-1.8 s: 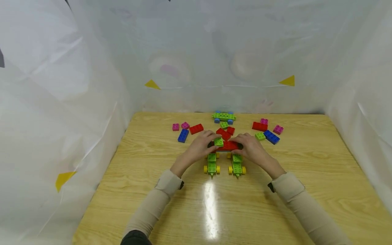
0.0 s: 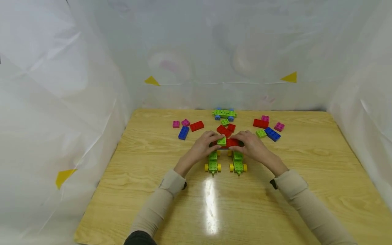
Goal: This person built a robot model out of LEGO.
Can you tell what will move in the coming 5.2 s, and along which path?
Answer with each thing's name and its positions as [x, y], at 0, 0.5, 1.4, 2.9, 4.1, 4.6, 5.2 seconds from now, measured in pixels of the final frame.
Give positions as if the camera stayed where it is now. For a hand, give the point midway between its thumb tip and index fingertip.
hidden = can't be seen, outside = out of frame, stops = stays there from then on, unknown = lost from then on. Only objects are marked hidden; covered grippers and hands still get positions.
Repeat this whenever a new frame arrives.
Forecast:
lime green square brick: [261, 133] [261, 133] [257, 130] [230, 140] stops
right hand: [232, 143] [257, 131] [257, 129] [230, 142] stops

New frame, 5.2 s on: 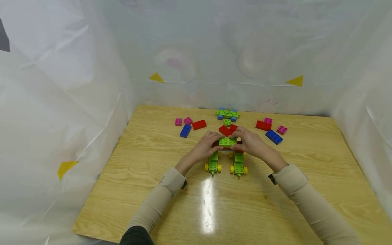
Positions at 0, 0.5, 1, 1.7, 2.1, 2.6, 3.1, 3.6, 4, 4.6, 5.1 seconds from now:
left hand: [226, 142] [226, 142] [226, 143] [226, 143] [226, 144] [226, 143] [227, 144] [227, 145] [224, 139] [198, 130] [196, 127]

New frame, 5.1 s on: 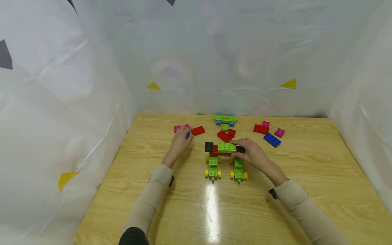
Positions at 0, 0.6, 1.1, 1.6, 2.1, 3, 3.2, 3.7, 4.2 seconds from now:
blue rectangular brick: [187, 135] [187, 135] [186, 135] [211, 133] [224, 141] [227, 145] stops
left hand: [195, 133] [189, 133] [188, 133] [213, 133] [226, 142] [230, 145] [230, 145] [229, 146] [226, 145]

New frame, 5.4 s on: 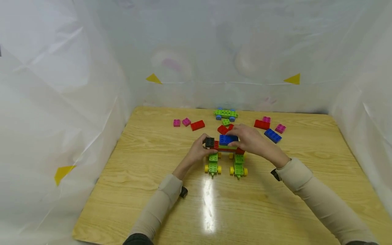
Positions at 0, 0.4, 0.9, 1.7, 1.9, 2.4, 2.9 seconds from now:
blue rectangular brick: [273, 136] [273, 136] [273, 136] [273, 136] [270, 136] [271, 134] [257, 123]
right hand: [229, 142] [228, 143] [228, 143] [254, 124] [268, 129] [272, 133] [255, 124]

